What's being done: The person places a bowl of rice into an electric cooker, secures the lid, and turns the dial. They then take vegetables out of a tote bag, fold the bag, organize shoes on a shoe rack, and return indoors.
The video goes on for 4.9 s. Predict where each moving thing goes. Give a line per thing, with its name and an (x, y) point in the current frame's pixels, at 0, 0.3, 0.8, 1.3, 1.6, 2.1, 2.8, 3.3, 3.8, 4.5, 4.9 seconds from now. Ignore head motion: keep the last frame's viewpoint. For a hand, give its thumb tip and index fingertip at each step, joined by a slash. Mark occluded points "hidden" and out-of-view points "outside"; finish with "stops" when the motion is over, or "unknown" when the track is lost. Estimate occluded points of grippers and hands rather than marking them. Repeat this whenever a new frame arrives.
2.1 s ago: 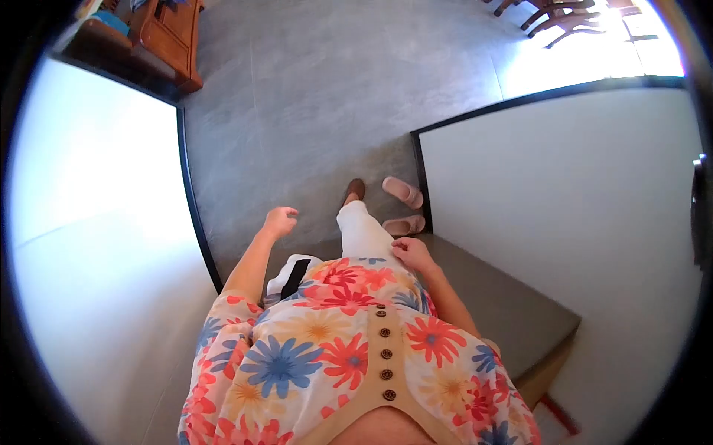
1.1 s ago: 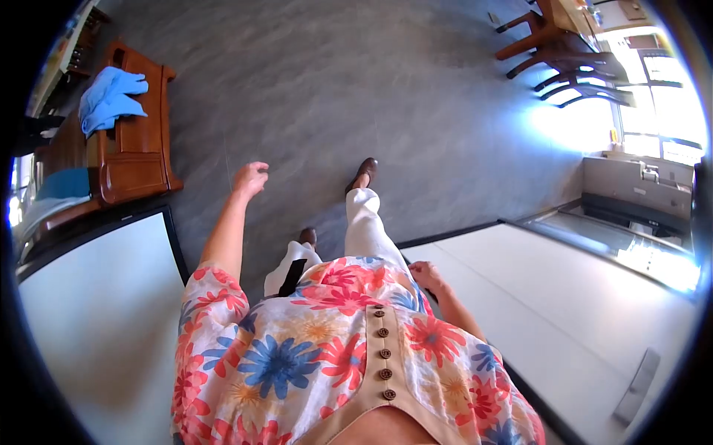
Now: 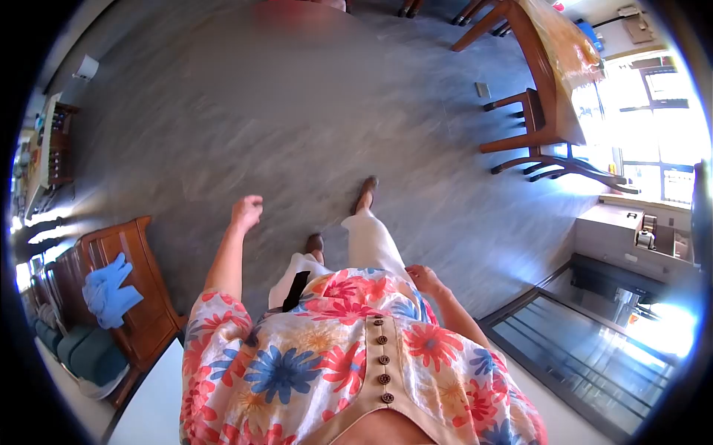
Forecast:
left hand: (258, 209)/(260, 200) (297, 166)/(299, 160) (282, 136)/(283, 138) (301, 14)/(302, 15) (331, 17)/(331, 19) outside/(330, 1) (324, 4)/(308, 7) (327, 1)/outside (314, 9)/(313, 13) (339, 6)/(338, 9) outside/(345, 1)
right hand: (406, 275)/(405, 270) (437, 191)/(435, 193) (439, 105)/(437, 110) (423, 21)/(422, 26) outside outside outside stops

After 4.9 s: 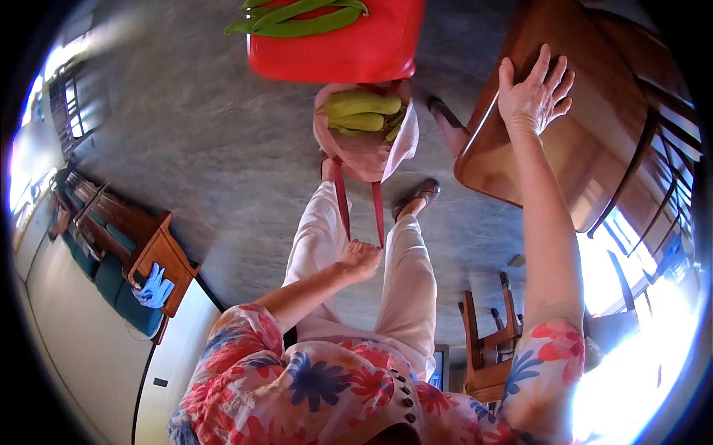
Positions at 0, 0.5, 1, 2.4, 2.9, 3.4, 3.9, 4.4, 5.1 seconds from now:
pink tote bag with red handles: (365, 138) (360, 135) (368, 185) (603, 274) (603, 213) (586, 179) (578, 169) (573, 161) (561, 112)
pale green gourd: (362, 105) (348, 119) (354, 205) (599, 421) (658, 320) (658, 266) (594, 190) (597, 186) hidden
pale green gourd: (359, 121) (355, 127) (363, 184) (602, 281) (611, 220) (604, 196) (604, 196) (604, 196) hidden
left hand: (372, 260)/(372, 258) (344, 248)/(346, 242) (370, 311)/(368, 297) unknown
right hand: (506, 61)/(547, 46) (508, 115)/(533, 87) (377, 274)/(368, 279) unknown

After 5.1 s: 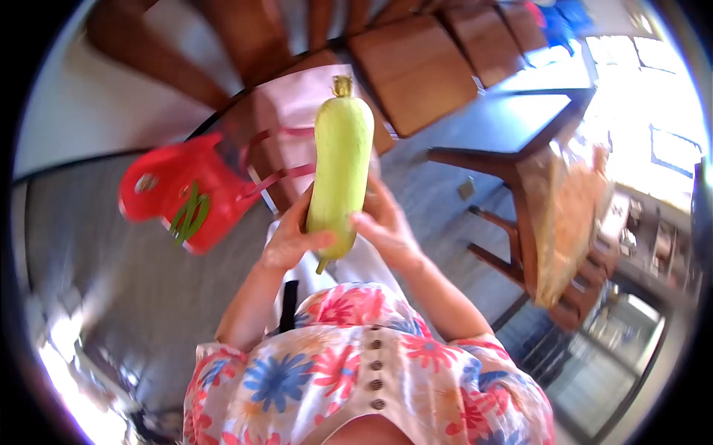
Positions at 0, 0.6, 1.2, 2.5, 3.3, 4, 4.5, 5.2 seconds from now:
pink tote bag with red handles: (299, 125) (299, 125) (299, 125) (332, 135) (328, 129) (327, 132) (343, 122) (350, 131)
pale green gourd: (340, 172) (570, 210) (570, 216) stops
pale green gourd: hidden hidden hidden (350, 153) (346, 155) (563, 196) (563, 203) (563, 197)
left hand: (338, 239)/(333, 182) (295, 172)/(278, 157) (297, 166)/(286, 156) (324, 213)/(333, 192) (294, 164)/(299, 152) (359, 167)/(358, 164) (398, 140)/(395, 136) (352, 148)/(358, 136)
right hand: (359, 211)/(366, 178) (570, 208)/(564, 211) (567, 212)/(569, 220) (343, 163)/(352, 145) (344, 153)/(343, 151) (569, 194)/(565, 195) (562, 180)/(570, 177) (396, 131)/(396, 119)

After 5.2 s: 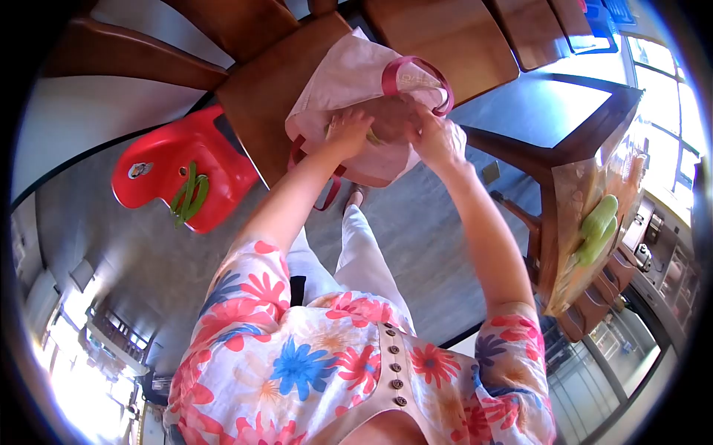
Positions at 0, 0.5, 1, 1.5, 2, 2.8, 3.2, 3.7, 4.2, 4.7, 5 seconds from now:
pink tote bag with red handles: (362, 109) (373, 106) (366, 120) (356, 126) (331, 141) (274, 144) (285, 140) (290, 175) (385, 356) (394, 412) (408, 409)
bunch of green okra pods: (371, 137) (357, 91) (354, 108) (346, 121) (288, 162) (180, 187) (194, 182) (196, 185) (196, 185) hidden hidden
left hand: (361, 134)/(369, 119) (345, 104)/(345, 94) (330, 99)/(327, 86) (331, 126)/(326, 109) (275, 191)/(266, 173) (184, 206)/(176, 199) (190, 198)/(181, 196) (212, 159)/(229, 152) (382, 356)/(380, 352) (384, 417)/(384, 413) (387, 424)/(387, 422)
right hand: (413, 122)/(415, 107) (418, 102)/(427, 108) (414, 135)/(423, 143) (400, 143)/(411, 153) (398, 158)/(412, 170) (311, 142)/(329, 149) (327, 153)/(340, 170) (324, 258)/(331, 272) (374, 393)/(372, 395) (375, 416)/(378, 415) (382, 417)/(386, 416)

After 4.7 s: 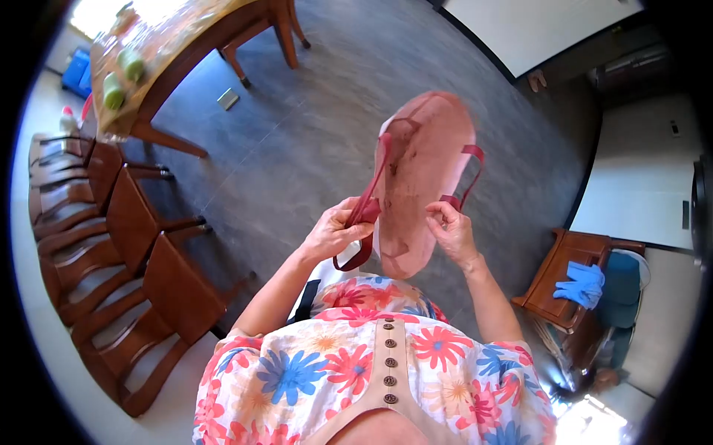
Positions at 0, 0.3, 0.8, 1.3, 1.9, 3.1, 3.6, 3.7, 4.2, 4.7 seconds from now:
pink tote bag with red handles: (418, 178) (450, 129) (553, 124) (592, 97) (611, 107) (619, 109) (630, 79) (630, 81) (628, 83) (617, 65)
gray mesh screen door curtain: hidden hidden hidden hidden hidden (606, 70) (606, 70) (606, 70) (606, 70) (633, 62)
left hand: (371, 227)/(374, 220) (458, 187)/(461, 184) (560, 154)/(548, 147) (587, 101)/(588, 98) (613, 96)/(610, 95) (611, 91)/(610, 92) (634, 89)/(635, 91) (638, 90)/(639, 91) (626, 79)/(623, 77) (616, 62)/(615, 61)
right hand: (430, 218)/(430, 210) (463, 188)/(463, 179) (543, 165)/(543, 164) (602, 137)/(600, 134) (615, 130)/(611, 128) (628, 124)/(630, 123) (636, 94)/(635, 89) (633, 93)/(631, 91) (631, 85)/(630, 83) (625, 57)/(623, 55)

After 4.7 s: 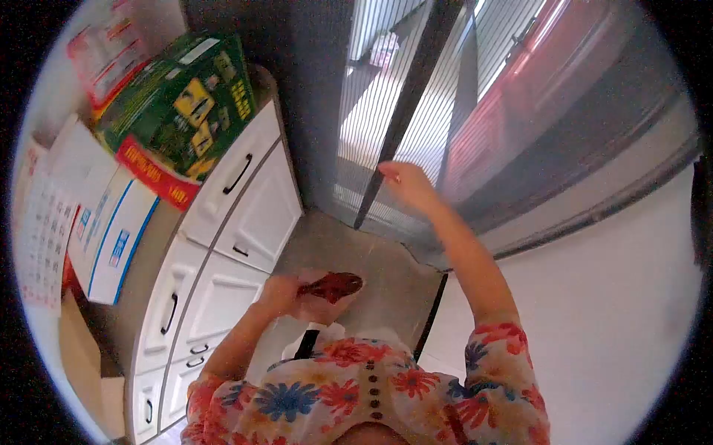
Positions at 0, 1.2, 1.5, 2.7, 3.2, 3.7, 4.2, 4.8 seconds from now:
pink tote bag with red handles: (323, 298) (384, 117) (367, 105) outside outside outside outside outside
gray mesh screen door curtain: (468, 145) (514, 114) (463, 102) hidden hidden hidden hidden hidden
left hand: (299, 299)/(304, 288) (373, 110)/(369, 111) (356, 101)/(353, 103) outside outside outside outside outside
right hand: (387, 179)/(382, 169) (486, 92)/(492, 94) (483, 98)/(487, 101) outside outside outside outside outside

